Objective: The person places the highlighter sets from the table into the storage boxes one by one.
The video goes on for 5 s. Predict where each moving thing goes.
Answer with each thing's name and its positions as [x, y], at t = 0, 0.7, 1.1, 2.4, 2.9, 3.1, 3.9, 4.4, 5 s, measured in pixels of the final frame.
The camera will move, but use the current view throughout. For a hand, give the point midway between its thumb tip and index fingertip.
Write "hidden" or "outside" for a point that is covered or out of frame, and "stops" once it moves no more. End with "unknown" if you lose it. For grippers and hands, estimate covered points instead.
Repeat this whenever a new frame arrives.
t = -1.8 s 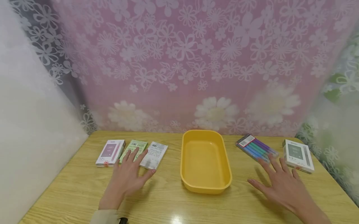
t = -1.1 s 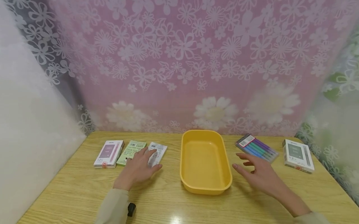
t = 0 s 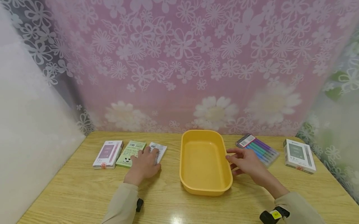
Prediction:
white printed highlighter pack: [156, 153] [157, 153] [157, 153] [175, 145] [193, 149] [198, 150] [205, 157] [208, 165] [209, 170]
left hand: [164, 157] [164, 157] [164, 155] [180, 150] [197, 155] [202, 156] [209, 164] [212, 171] [212, 175]

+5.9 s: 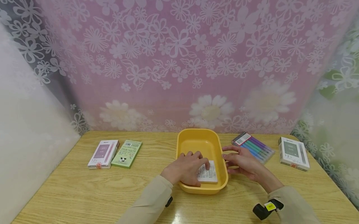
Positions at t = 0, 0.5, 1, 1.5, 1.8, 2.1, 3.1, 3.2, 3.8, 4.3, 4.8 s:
left hand: [208, 177] [209, 174] [208, 157] [195, 153] [185, 152] [177, 151] [141, 145] [137, 145] [121, 143] [119, 147] [116, 147]

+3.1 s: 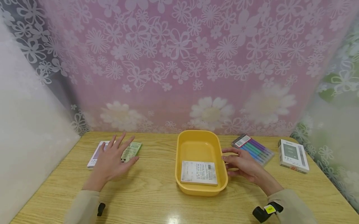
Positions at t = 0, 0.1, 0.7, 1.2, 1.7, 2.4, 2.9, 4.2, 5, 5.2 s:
white and purple highlighter box: [98, 153] [98, 153] [98, 153] [98, 153] [110, 148] [111, 141] [122, 138] [155, 138] [171, 137] [176, 136]
left hand: [141, 146] [137, 146] [121, 143] [119, 147] [116, 148] [120, 140] [131, 139] [162, 142] [177, 142] [182, 141]

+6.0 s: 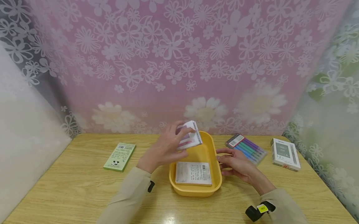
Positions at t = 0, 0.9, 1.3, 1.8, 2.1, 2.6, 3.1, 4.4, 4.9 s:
white and purple highlighter box: [186, 136] [194, 141] [193, 144] [194, 148] [194, 150] [194, 152] [191, 152] stops
left hand: [194, 141] [201, 144] [202, 147] [203, 151] [203, 152] [202, 153] [197, 148] [168, 148] [155, 149]

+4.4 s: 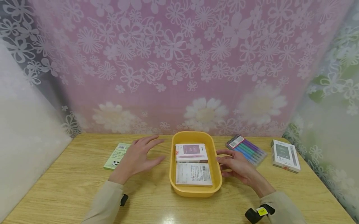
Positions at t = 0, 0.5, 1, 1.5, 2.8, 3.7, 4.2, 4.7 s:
green panda highlighter pack: [118, 156] [118, 156] [118, 156] [118, 156] [127, 156] [140, 148] [156, 150] [163, 152]
left hand: [168, 149] [156, 149] [144, 149] [137, 152] [135, 154] [147, 147] [158, 148] [165, 149]

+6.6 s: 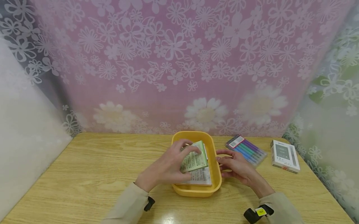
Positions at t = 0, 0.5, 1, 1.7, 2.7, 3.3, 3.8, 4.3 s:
green panda highlighter pack: [192, 158] [195, 164] [196, 169] [197, 172] [192, 172] stops
left hand: [198, 163] [200, 169] [201, 175] [201, 176] [176, 149] [175, 152] stops

